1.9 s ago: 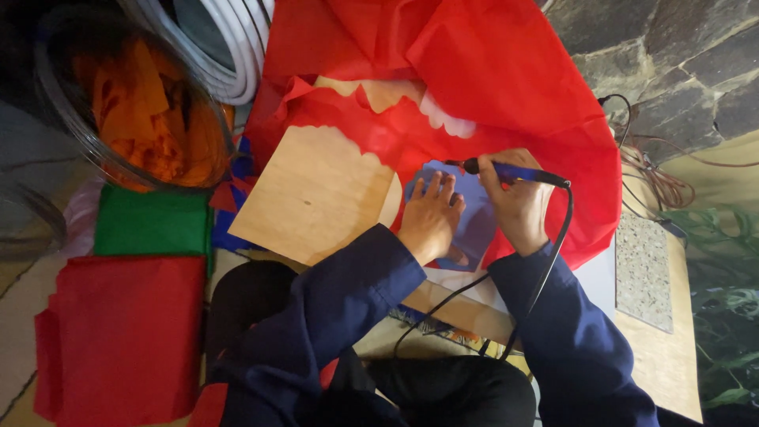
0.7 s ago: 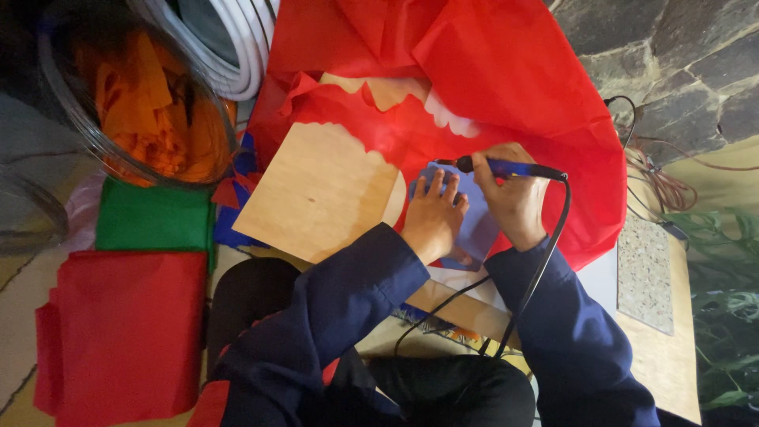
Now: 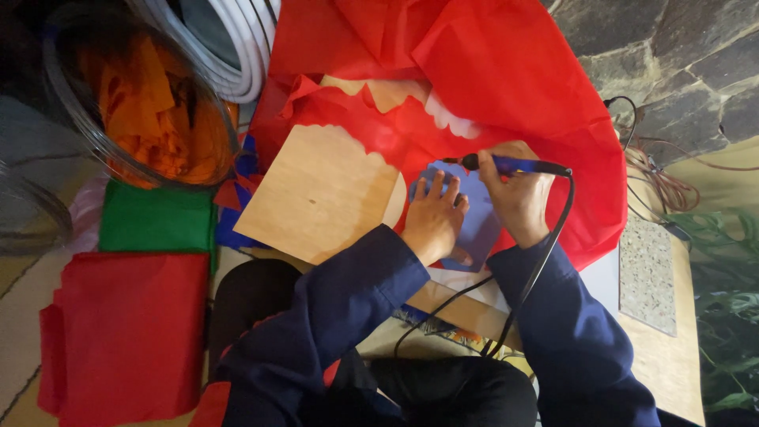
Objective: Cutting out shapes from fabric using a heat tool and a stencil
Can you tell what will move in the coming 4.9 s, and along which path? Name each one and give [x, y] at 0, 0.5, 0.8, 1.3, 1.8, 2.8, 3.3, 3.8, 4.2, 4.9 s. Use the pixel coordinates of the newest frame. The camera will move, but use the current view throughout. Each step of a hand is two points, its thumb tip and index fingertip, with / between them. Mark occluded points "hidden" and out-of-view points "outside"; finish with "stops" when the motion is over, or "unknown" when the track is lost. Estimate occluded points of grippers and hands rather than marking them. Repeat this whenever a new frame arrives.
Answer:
blue-handled soldering iron: [506, 165] [512, 166] [512, 164] [503, 164] [500, 165] [495, 167] [495, 169] [494, 165] [494, 168] [490, 171]
right hand: [481, 151]/[487, 158] [488, 153]/[493, 160] [488, 152]/[494, 160] [480, 150]/[485, 157] [474, 150]/[481, 159] [470, 154]/[474, 162] [468, 156]/[473, 165] [469, 151]/[473, 161] [468, 153]/[472, 164] [464, 158]/[467, 166]

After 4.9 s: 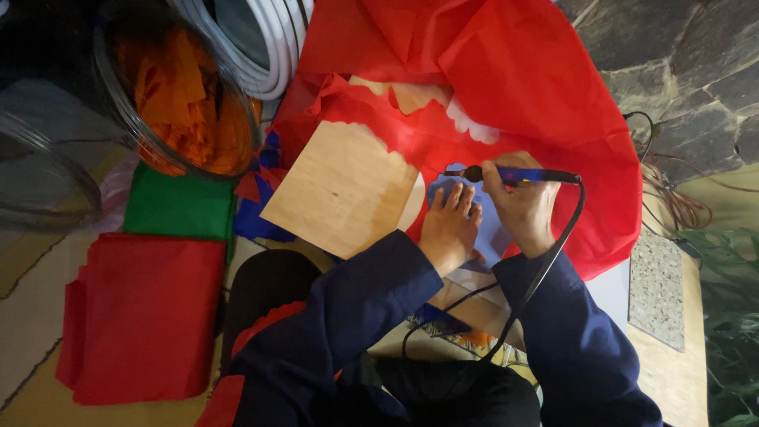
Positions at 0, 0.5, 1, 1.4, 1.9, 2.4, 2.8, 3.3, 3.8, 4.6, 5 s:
blue-handled soldering iron: [511, 174] [511, 178] [510, 173] [517, 172] [511, 174] [509, 178] [505, 181] [504, 185] [505, 182] [522, 180] [712, 299]
left hand: [485, 259]/[478, 206] [485, 258]/[478, 205] [484, 258]/[477, 206] [485, 259]/[478, 204] [483, 257]/[478, 205] [485, 258]/[478, 207] [482, 256]/[478, 206] [487, 258]/[479, 205] [486, 257]/[478, 206] [486, 259]/[479, 207] [468, 243]/[473, 205]
right hand: [486, 161]/[489, 169] [485, 163]/[489, 173] [484, 157]/[489, 168] [493, 157]/[496, 165] [484, 160]/[489, 169] [482, 164]/[486, 174] [480, 166]/[485, 175] [477, 173]/[482, 181] [479, 169]/[483, 179] [493, 167]/[499, 173] [705, 303]/[718, 288]

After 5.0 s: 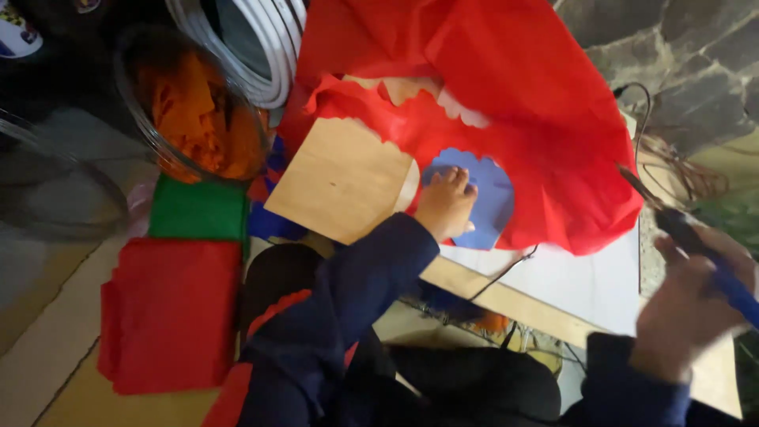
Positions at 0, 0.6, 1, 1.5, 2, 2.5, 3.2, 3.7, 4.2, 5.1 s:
blue-handled soldering iron: [700, 253] [611, 378] [498, 297] [466, 250] [454, 243] [450, 242] [444, 243] [462, 251] [467, 252] [491, 260]
left hand: [470, 227]/[471, 189] [453, 218]/[463, 181] [457, 218]/[471, 182] [456, 212]/[464, 174] [456, 212]/[459, 171] [457, 212]/[461, 170] [456, 214]/[454, 171] [458, 210]/[458, 175] [457, 211]/[458, 175] [453, 215]/[452, 175]
right hand: [693, 258]/[704, 241] [587, 355]/[590, 344] [480, 274]/[488, 268] [454, 224]/[462, 222] [441, 217]/[450, 213] [439, 219]/[449, 214] [437, 221]/[444, 217] [449, 226]/[456, 225] [453, 226]/[458, 226] [472, 240]/[475, 236]

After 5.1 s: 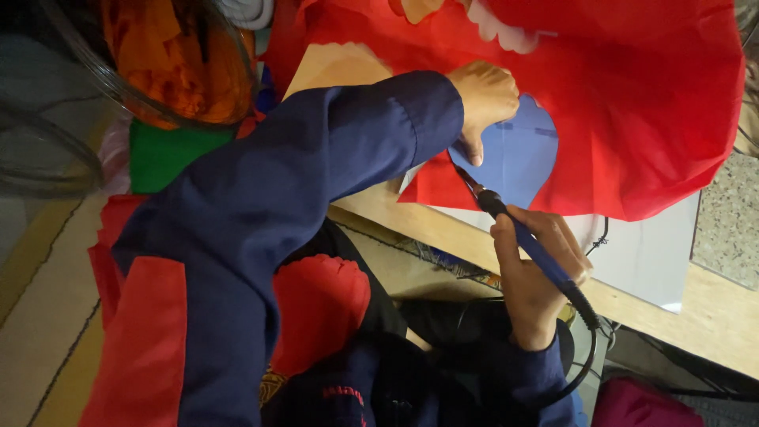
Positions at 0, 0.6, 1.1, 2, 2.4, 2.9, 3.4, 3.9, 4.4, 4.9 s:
blue-handled soldering iron: [529, 243] [530, 240] [536, 242] [551, 252] [557, 259] [558, 263] [561, 275] [568, 284] [576, 293] [562, 278]
left hand: [475, 169]/[477, 119] [472, 169]/[482, 118] [470, 167]/[487, 121] [462, 171]/[486, 127] [467, 172]/[488, 125] stops
right hand: [505, 215]/[510, 212] [505, 213]/[509, 212] [514, 220]/[518, 219] [524, 223]/[531, 228] [532, 232]/[535, 233] [535, 237]/[538, 237] [537, 251]/[541, 248] [545, 260]/[547, 259] [552, 268]/[558, 267] [534, 252]/[545, 250]

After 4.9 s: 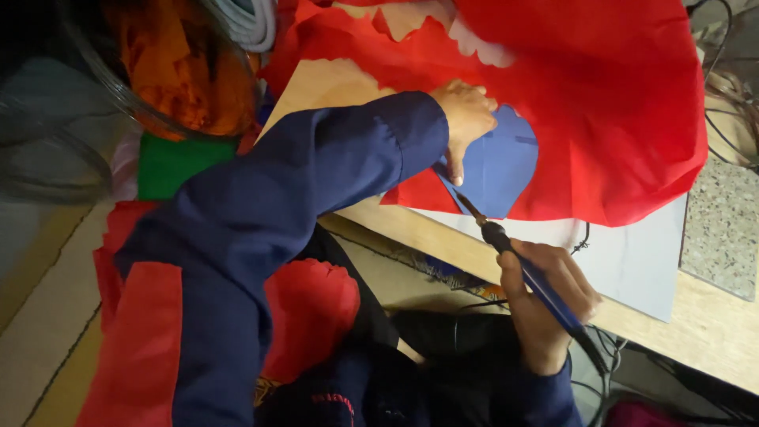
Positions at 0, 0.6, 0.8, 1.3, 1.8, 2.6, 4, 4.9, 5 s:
blue-handled soldering iron: [533, 276] [502, 247] [501, 247] [515, 256] [528, 267] [545, 287] [488, 161] [492, 163] [494, 163]
triangular red fabric scrap: [422, 195] [422, 195] [422, 195] [422, 195] [422, 195] [422, 195] [432, 190] [399, 183] [398, 182]
left hand: [454, 188]/[477, 135] [456, 191]/[475, 136] [457, 190]/[474, 138] [455, 189]/[478, 134] [452, 186]/[477, 137] [449, 184]/[469, 135] [426, 216]/[426, 206] [399, 168]/[388, 172] [419, 154]/[410, 146]
right hand: [505, 251]/[517, 250] [480, 222]/[488, 222] [478, 223]/[487, 221] [494, 232]/[499, 232] [503, 244]/[510, 245] [522, 264]/[523, 263] [471, 188]/[469, 174] [476, 188]/[475, 175] [478, 188]/[475, 175]

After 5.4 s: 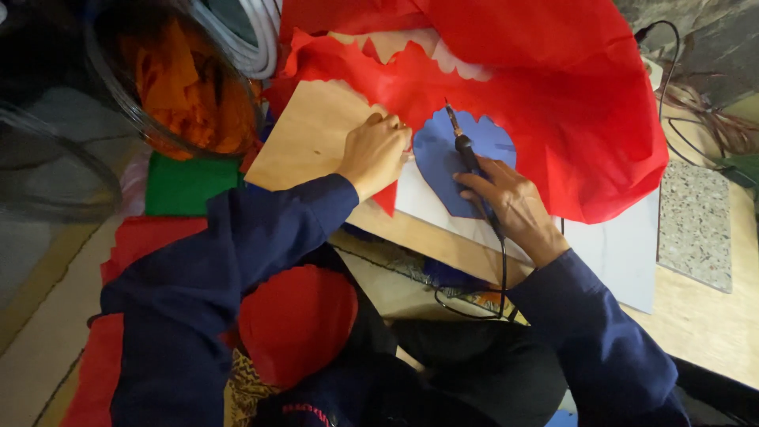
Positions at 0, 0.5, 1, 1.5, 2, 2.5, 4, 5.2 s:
blue-handled soldering iron: [473, 167] [473, 167] [473, 165] [533, 156] [503, 141] [478, 137] [464, 138] [464, 149]
triangular red fabric scrap: [385, 190] [379, 170] [351, 150] stops
left hand: [406, 160]/[401, 146] [395, 130]/[390, 125] [444, 182]/[449, 184] [459, 193]/[459, 178] [463, 189]/[457, 164] [459, 188]/[453, 160] [451, 181]/[448, 161] [446, 181]/[442, 161]
right hand: [461, 189]/[459, 179] [463, 190]/[458, 180] [462, 192]/[460, 176] [519, 162]/[521, 139] [478, 120]/[482, 134] [457, 114]/[462, 131] [440, 113]/[445, 132] [439, 131]/[442, 150]

